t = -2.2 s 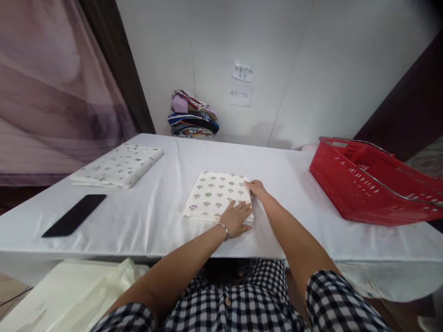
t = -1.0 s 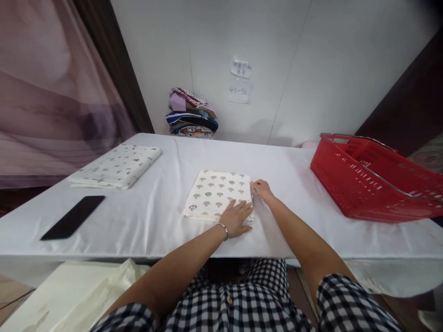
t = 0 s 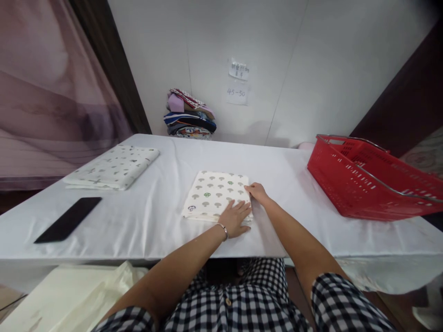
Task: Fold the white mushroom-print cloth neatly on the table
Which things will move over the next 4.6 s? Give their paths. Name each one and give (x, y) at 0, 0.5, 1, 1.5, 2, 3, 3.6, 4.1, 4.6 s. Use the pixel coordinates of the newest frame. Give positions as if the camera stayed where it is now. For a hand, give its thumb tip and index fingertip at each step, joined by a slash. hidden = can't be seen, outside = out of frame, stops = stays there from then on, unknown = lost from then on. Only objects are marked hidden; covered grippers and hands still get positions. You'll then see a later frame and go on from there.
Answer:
white mushroom-print cloth: (217, 196) (218, 195) (217, 196) (216, 197) (221, 198) (215, 197) (221, 203) (219, 205) (225, 206)
left hand: (251, 228)/(253, 209) (250, 229)/(253, 209) (251, 229)/(253, 209) (253, 230)/(253, 209) (221, 216)/(220, 203) (190, 197)/(187, 201) (196, 194)/(186, 197) (198, 204)/(200, 208) (213, 203)/(206, 204)
right hand: (245, 187)/(248, 191) (247, 184)/(247, 189) (246, 179)/(248, 179) (232, 182)/(237, 175) (242, 191)/(245, 182) (237, 184)/(238, 178) (241, 205)/(245, 204) (238, 202)/(236, 203) (242, 203)/(241, 198)

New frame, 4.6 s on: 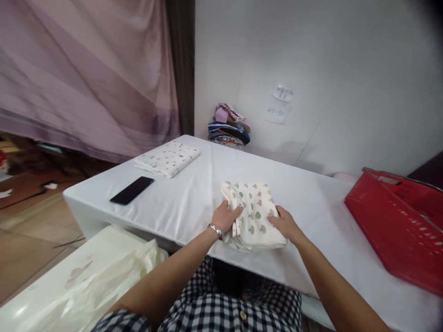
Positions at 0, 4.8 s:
white cloth with small mixed prints: (167, 159) (227, 195)
left hand: (242, 208)/(235, 208) (233, 220)/(240, 216)
right hand: (269, 217)/(268, 212) (271, 249)/(266, 241)

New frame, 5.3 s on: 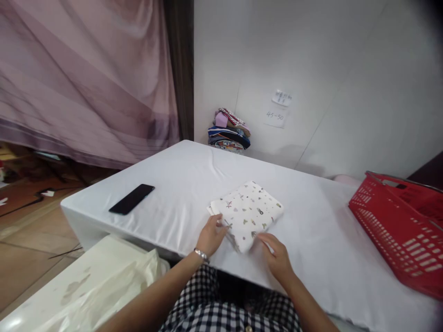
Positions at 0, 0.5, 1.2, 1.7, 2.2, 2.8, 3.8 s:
white cloth with small mixed prints: (247, 213) (248, 208) (263, 225) (268, 209) (260, 228) (265, 236) (264, 230)
left hand: (226, 228)/(224, 217) (217, 220)/(216, 211) (226, 219)/(227, 216) (213, 192)/(212, 189) (209, 225)/(201, 230) (258, 287)/(257, 290) (265, 248)/(265, 247)
right hand: (263, 244)/(257, 238) (228, 229)/(227, 220) (306, 268)/(299, 265) (316, 228)/(318, 219) (305, 271)/(299, 278) (302, 251)/(282, 244) (263, 276)/(255, 259)

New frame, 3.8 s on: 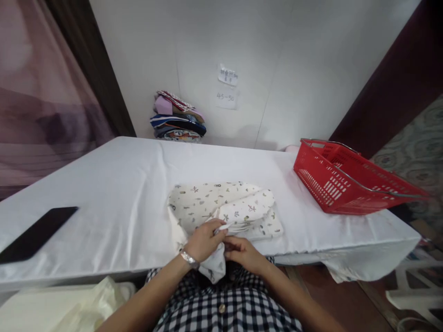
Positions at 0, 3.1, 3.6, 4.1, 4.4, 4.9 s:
white cloth with small mixed prints: (223, 214) (212, 165) (211, 191) (208, 194) stops
left hand: (225, 230)/(227, 228) (142, 177)/(141, 175) (139, 221)/(134, 225) (131, 225)/(131, 231) (135, 232)/(144, 228) (134, 227)/(137, 232)
right hand: (227, 254)/(219, 243) (294, 175)/(294, 173) (301, 217)/(305, 217) unknown

